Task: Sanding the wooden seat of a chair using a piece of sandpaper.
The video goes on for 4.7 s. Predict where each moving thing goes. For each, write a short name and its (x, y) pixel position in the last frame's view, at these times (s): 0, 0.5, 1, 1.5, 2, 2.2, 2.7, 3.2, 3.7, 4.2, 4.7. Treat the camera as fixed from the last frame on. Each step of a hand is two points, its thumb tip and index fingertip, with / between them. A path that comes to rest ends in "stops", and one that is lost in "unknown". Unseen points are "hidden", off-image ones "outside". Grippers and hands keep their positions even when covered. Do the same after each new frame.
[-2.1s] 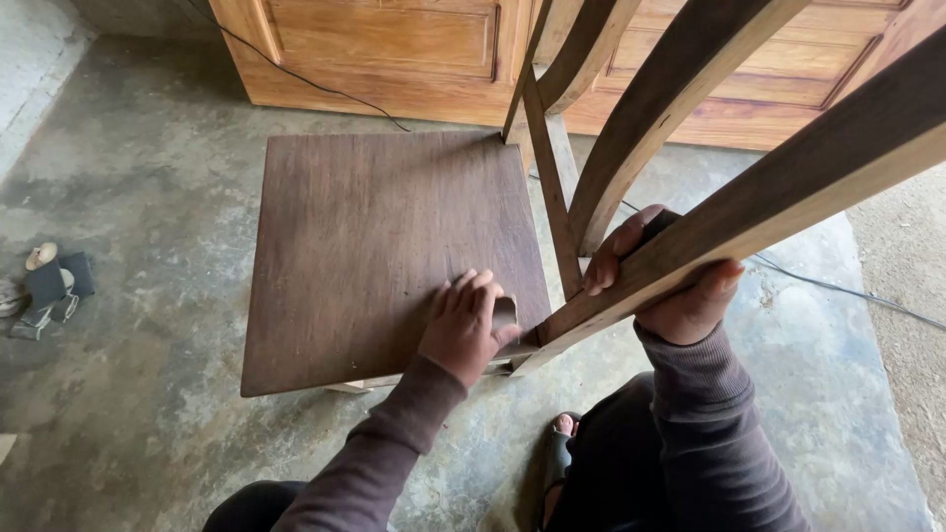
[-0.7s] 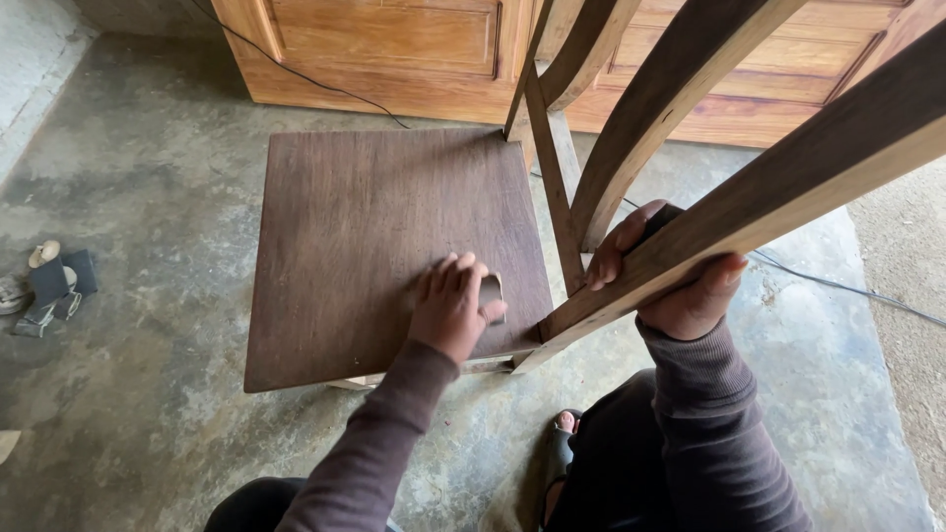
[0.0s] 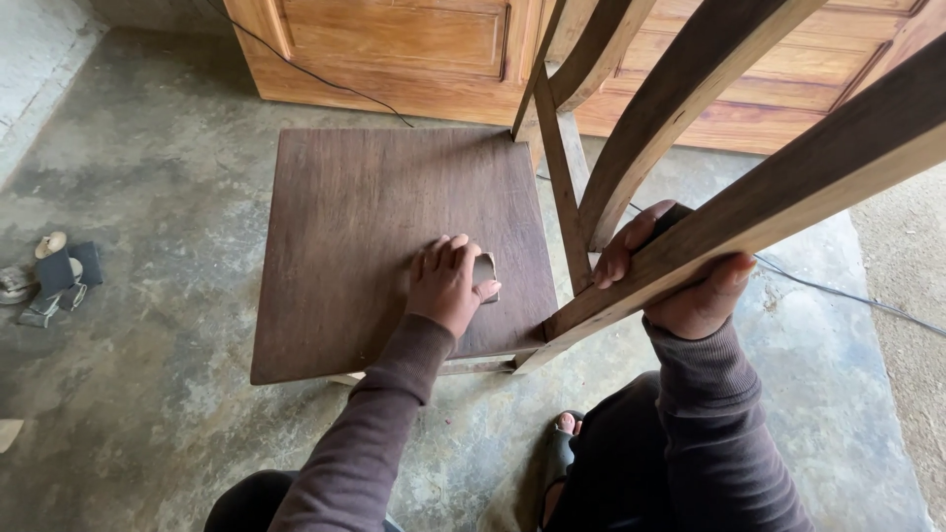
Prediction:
folded piece of sandpaper: (480, 273) (477, 295) (469, 319) (466, 321) (466, 297) (463, 324) (453, 321) (444, 296) (441, 275) (454, 286) (472, 292)
left hand: (498, 285)/(473, 251) (497, 308)/(468, 271) (491, 336)/(463, 298) (490, 336)/(459, 297) (489, 310)/(458, 275) (485, 339)/(455, 302) (475, 335)/(446, 298) (468, 308)/(436, 274) (462, 288)/(431, 253) (476, 299)/(446, 266) (494, 304)/(465, 272)

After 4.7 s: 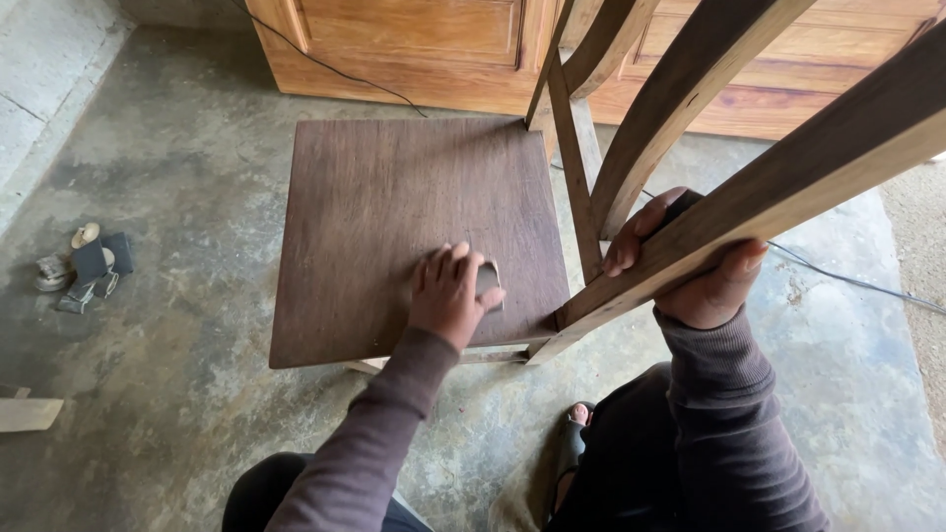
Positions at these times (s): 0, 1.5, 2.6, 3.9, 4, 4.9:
folded piece of sandpaper: (483, 281) (522, 293) (532, 303) (524, 320) (524, 309) (525, 309)
left hand: (505, 293)/(476, 261) (542, 305)/(514, 270) (548, 328)/(538, 306) (573, 390)/(549, 320) (573, 378)/(548, 312) (573, 389)/(551, 317)

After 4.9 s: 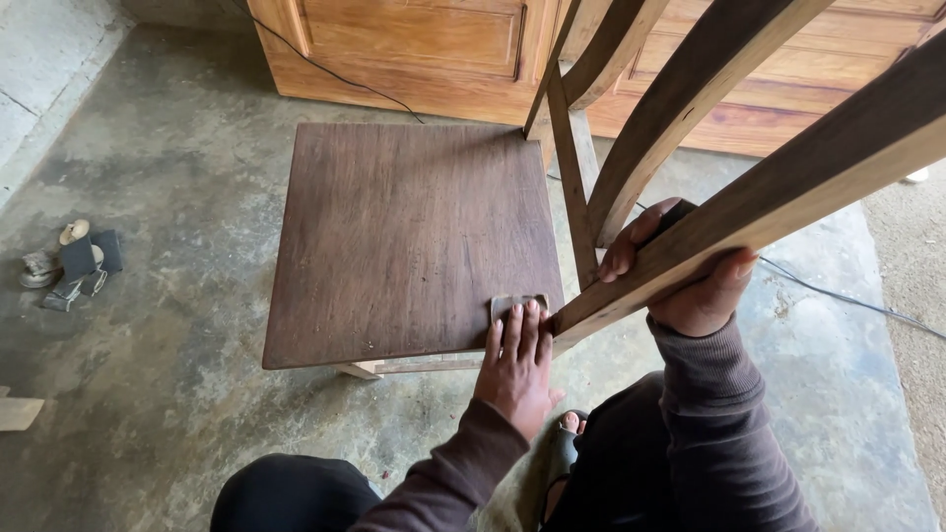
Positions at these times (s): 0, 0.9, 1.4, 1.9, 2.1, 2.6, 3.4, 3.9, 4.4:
folded piece of sandpaper: (519, 313) (511, 307) (498, 304) (495, 304) (493, 317) (484, 326) (478, 292) (465, 293) (459, 302)
left hand: (565, 393)/(544, 322) (555, 398)/(534, 306) (548, 395)/(517, 301) (549, 390)/(516, 300) (545, 387)/(511, 313) (531, 390)/(506, 316) (545, 342)/(492, 275) (523, 327)/(480, 272) (519, 340)/(469, 282)

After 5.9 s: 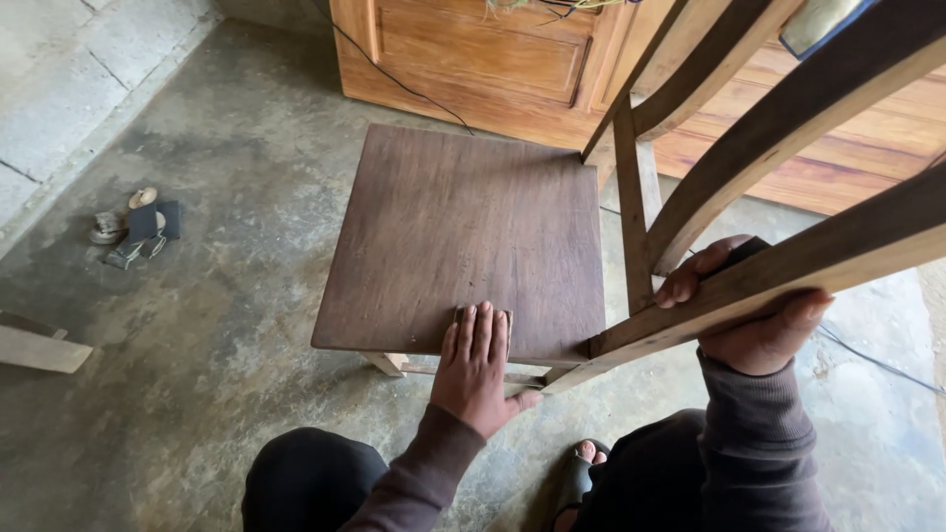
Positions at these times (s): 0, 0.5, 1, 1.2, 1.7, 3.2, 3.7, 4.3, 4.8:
folded piece of sandpaper: (483, 324) (478, 325) (477, 325) (476, 293) (467, 293) (459, 332) (449, 323) (433, 332) (441, 322)
left hand: (540, 398)/(496, 307) (533, 400)/(492, 308) (532, 398)/(489, 309) (530, 364)/(488, 279) (534, 367)/(480, 278) (522, 382)/(472, 317) (509, 368)/(461, 305) (493, 377)/(446, 314) (502, 365)/(456, 303)
right hand: (833, 309)/(706, 268) (837, 309)/(707, 275) (838, 306)/(707, 268) (831, 308)/(708, 273) (827, 304)/(711, 280) (799, 311)/(708, 268) (800, 314)/(714, 278) (800, 311)/(714, 280) (798, 313)/(725, 277)

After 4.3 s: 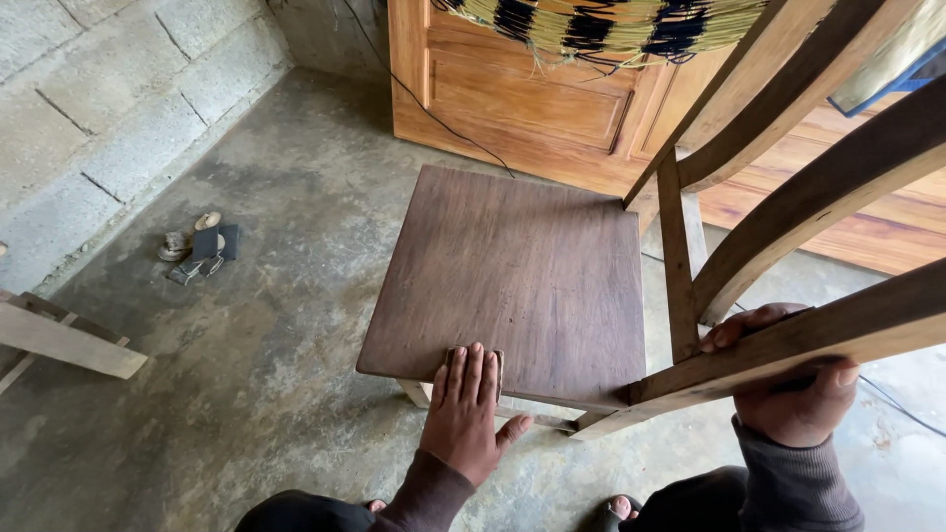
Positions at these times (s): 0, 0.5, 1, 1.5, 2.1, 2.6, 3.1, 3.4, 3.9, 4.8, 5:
folded piece of sandpaper: (473, 366) (481, 357) (495, 309) (501, 320) (498, 336) (498, 344) (506, 299) (510, 349) (528, 347) (551, 341) (558, 320)
left hand: (530, 416)/(486, 350) (540, 405)/(496, 339) (552, 347)/(508, 291) (550, 351)/(515, 301) (546, 367)/(511, 316) (547, 383)/(511, 327) (557, 329)/(518, 280) (560, 392)/(524, 333) (581, 390)/(543, 329) (604, 381)/(565, 322) (613, 359)/(573, 302)

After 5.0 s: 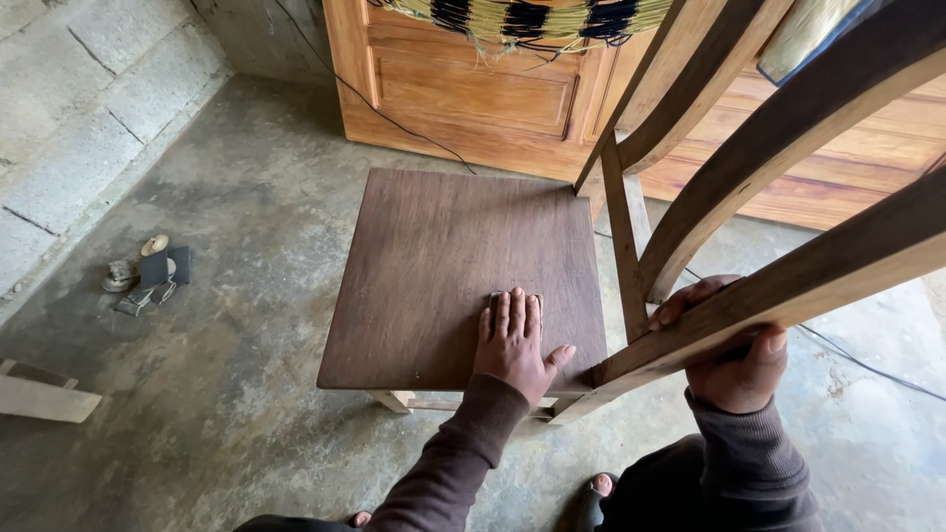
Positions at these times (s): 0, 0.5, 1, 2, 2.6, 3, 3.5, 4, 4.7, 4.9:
folded piece of sandpaper: (516, 310) (522, 317) (534, 353) (551, 311) (559, 316) (555, 348) (560, 351) (569, 334) (583, 337) (585, 319)
left hand: (572, 343)/(529, 291) (571, 346)/(535, 297) (569, 385)/(549, 337) (575, 327)/(567, 295) (579, 333)/(575, 304) (575, 366)/(574, 334) (584, 376)/(578, 339) (592, 349)/(592, 319) (599, 355)/(584, 316) (605, 336)/(587, 300)

